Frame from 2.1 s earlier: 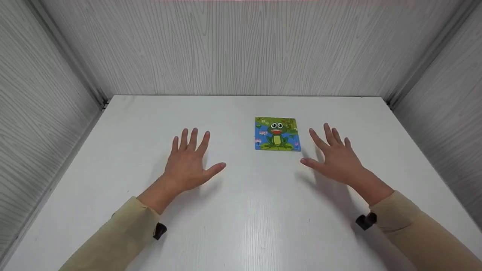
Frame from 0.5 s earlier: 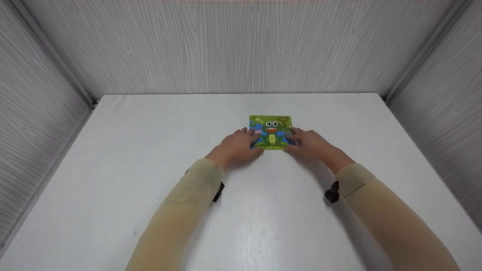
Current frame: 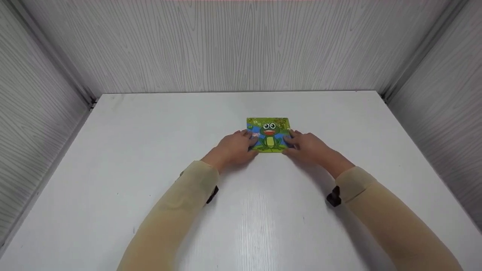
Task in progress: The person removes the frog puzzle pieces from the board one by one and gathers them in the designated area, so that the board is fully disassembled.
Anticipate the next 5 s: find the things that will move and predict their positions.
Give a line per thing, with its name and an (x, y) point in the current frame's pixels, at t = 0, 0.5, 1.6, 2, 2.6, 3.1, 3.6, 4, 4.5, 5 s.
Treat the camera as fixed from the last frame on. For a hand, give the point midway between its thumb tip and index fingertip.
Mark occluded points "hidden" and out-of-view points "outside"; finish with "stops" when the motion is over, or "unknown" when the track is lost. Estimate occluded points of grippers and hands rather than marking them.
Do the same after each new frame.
frog puzzle board: (270, 135) (268, 145) (262, 168) (260, 175) (257, 185) stops
green foliage corner puzzle piece: (281, 125) (281, 125) (281, 125) (281, 125) (281, 125) (281, 125) (273, 169) stops
left hand: (255, 141) (253, 152) (246, 179) (242, 187) (238, 197) (259, 169) (272, 164) (270, 166) stops
right hand: (280, 141) (280, 151) (278, 175) (277, 183) (275, 195) stops

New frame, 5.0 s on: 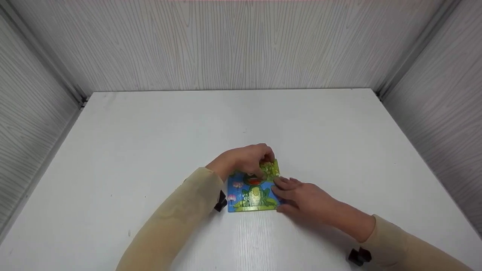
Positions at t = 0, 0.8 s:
green foliage corner puzzle piece: (269, 169) (262, 160)
left hand: (266, 166) (257, 155)

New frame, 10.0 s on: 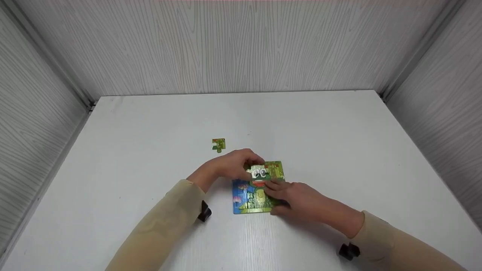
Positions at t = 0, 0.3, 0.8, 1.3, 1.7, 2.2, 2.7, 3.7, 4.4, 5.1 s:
frog eyes puzzle piece: (259, 172) (259, 172) (259, 172) (259, 170) (254, 161) (231, 143) (208, 138) (198, 143) stops
left hand: (254, 167) (254, 167) (256, 169) (254, 166) (249, 158) (227, 141) (203, 136) (192, 140) stops

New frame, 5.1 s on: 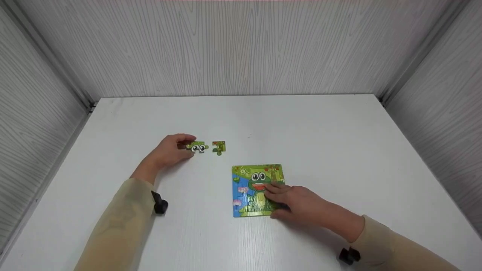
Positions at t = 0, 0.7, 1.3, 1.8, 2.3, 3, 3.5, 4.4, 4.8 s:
left hand: (192, 142) (192, 142) (191, 142) (199, 138) (235, 158) (242, 172) stops
right hand: (265, 200) (265, 201) (265, 200) (265, 200) (265, 200) (264, 200) (253, 201) stops

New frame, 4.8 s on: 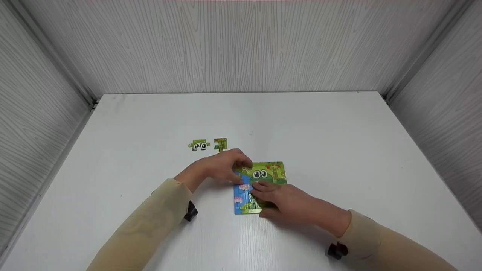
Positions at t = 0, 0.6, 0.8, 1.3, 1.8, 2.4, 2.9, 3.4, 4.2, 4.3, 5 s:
green and blue corner puzzle piece: (245, 172) (245, 173) (245, 173) (245, 173) (244, 173) (245, 173) (245, 172) (246, 173) (246, 173) (246, 173) (239, 159)
left hand: (245, 171) (245, 172) (246, 171) (245, 173) (245, 176) (245, 174) (246, 170) (245, 169) (245, 168) (245, 168) (235, 155)

